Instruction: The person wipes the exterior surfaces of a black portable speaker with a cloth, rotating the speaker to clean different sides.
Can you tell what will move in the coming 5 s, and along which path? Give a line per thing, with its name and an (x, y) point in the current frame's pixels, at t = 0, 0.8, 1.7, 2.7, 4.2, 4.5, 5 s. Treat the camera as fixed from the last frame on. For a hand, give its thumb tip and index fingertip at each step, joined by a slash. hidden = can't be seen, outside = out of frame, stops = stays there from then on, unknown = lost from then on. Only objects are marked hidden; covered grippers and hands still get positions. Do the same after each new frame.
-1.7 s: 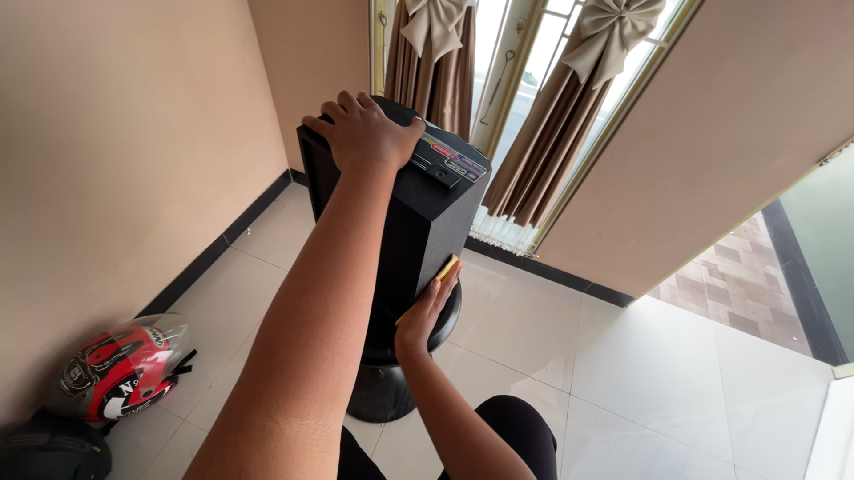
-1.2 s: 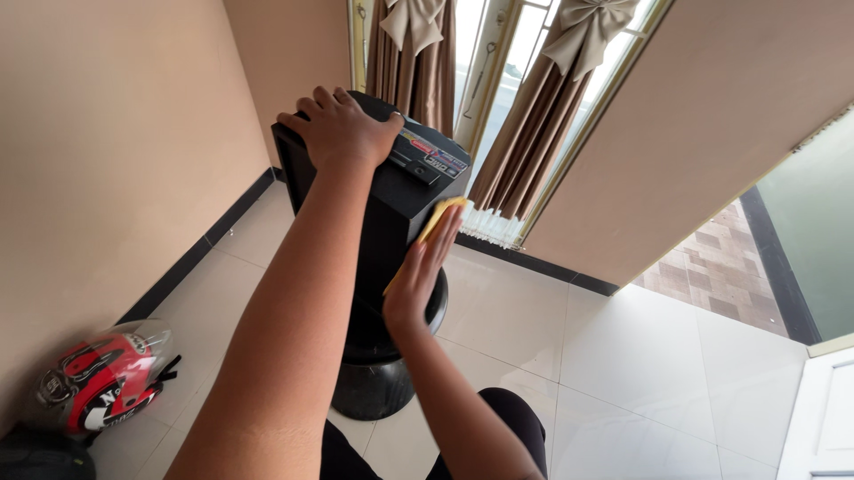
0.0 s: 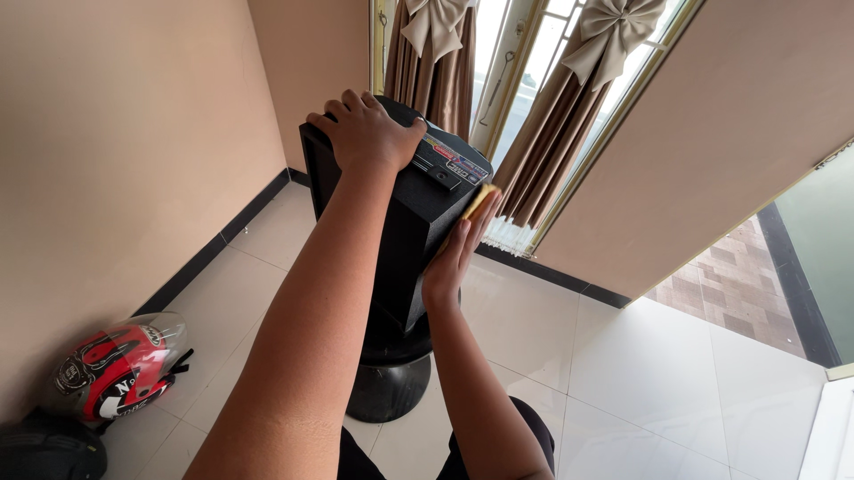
yellow cloth: (474, 205) (465, 208) (451, 270) (470, 212) (457, 228) (463, 154) (493, 138)
left hand: (418, 125)/(360, 97) (418, 123)/(356, 97) (415, 125)/(354, 98) (417, 124)/(350, 99) (396, 115)/(343, 98) (394, 103)/(350, 91) (412, 108)/(393, 97)
right hand: (468, 222)/(496, 193) (457, 223)/(488, 192) (454, 274)/(467, 265) (478, 214)/(499, 189) (421, 242)/(478, 204) (449, 152)/(484, 129) (448, 133)/(465, 115)

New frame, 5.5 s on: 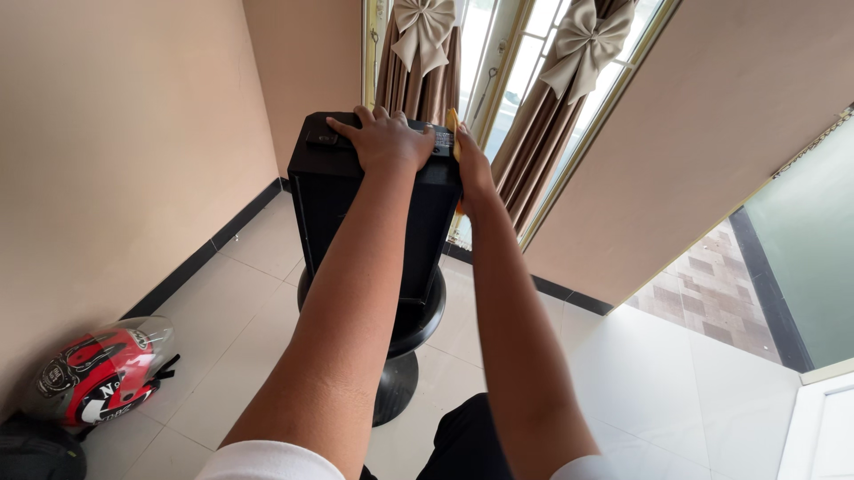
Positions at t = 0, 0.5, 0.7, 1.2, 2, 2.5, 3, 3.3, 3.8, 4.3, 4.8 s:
yellow cloth: (455, 144) (446, 238) (459, 186) (444, 234) (457, 203) (434, 253) (451, 192) (445, 222) (445, 210) (447, 202) (459, 183)
left hand: (430, 131)/(395, 115) (429, 132)/(401, 114) (430, 131)/(399, 112) (433, 134)/(409, 116) stops
right hand: (462, 128)/(445, 136) (460, 197)/(441, 184) (473, 170)/(454, 156) (456, 205)/(455, 187) (462, 186)/(461, 166) (444, 229)/(451, 207) (455, 190)/(465, 157) (454, 202)/(458, 178) (447, 207)/(456, 180) (451, 202)/(464, 168) (460, 178)/(463, 152)

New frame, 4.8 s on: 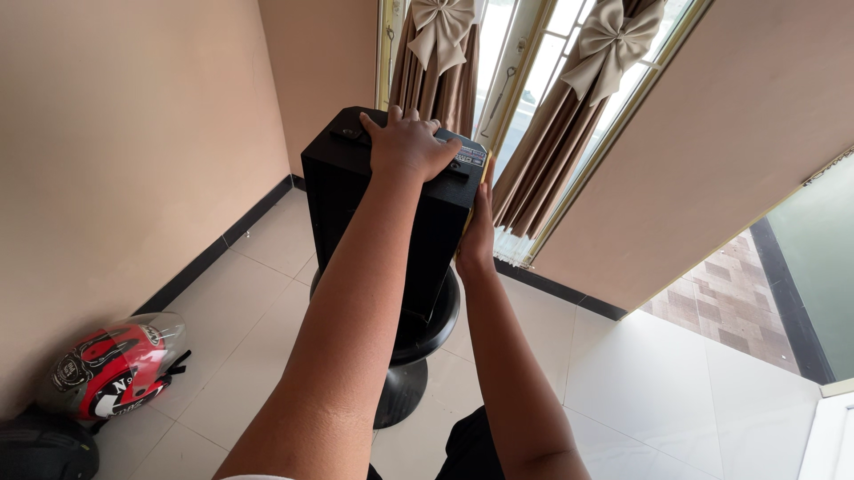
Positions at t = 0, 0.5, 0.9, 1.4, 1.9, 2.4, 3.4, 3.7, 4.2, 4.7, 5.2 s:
yellow cloth: (480, 189) (448, 280) (466, 222) (470, 216) (451, 262) (457, 244) (443, 289) (478, 191) (484, 158) (495, 153) (493, 150)
left hand: (455, 143)/(433, 124) (455, 141)/(431, 124) (453, 142)/(431, 122) (455, 142)/(432, 121) (455, 142)/(432, 120) (454, 144)/(429, 121) (454, 140)/(429, 120) (437, 131)/(427, 121) (435, 120)/(418, 126) (417, 122)/(407, 123) (378, 128)/(363, 135)
right hand: (482, 185)/(485, 158) (462, 231)/(444, 229) (470, 220)/(483, 186) (477, 194)/(466, 180) (461, 237)/(467, 214) (462, 235)/(473, 204) (461, 240)/(460, 224) (488, 172)/(494, 146) (450, 148)/(452, 142) (437, 135)/(436, 118) (438, 126)/(440, 105)

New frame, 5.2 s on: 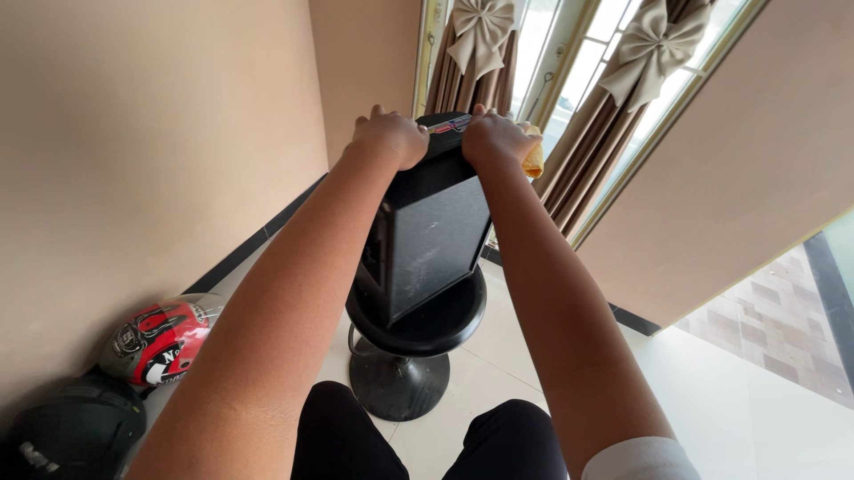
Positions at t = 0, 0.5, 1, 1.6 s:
black portable speaker: (424, 217) (425, 222) (438, 220) (443, 211)
yellow cloth: (528, 149) (510, 141) (473, 188) (457, 118)
left hand: (419, 125)/(405, 131) (401, 146)/(399, 143) (423, 115)/(418, 100) (419, 124)/(412, 104)
right hand: (476, 124)/(479, 104) (462, 120)/(472, 103) (461, 180)/(463, 157) (451, 112)/(451, 94)

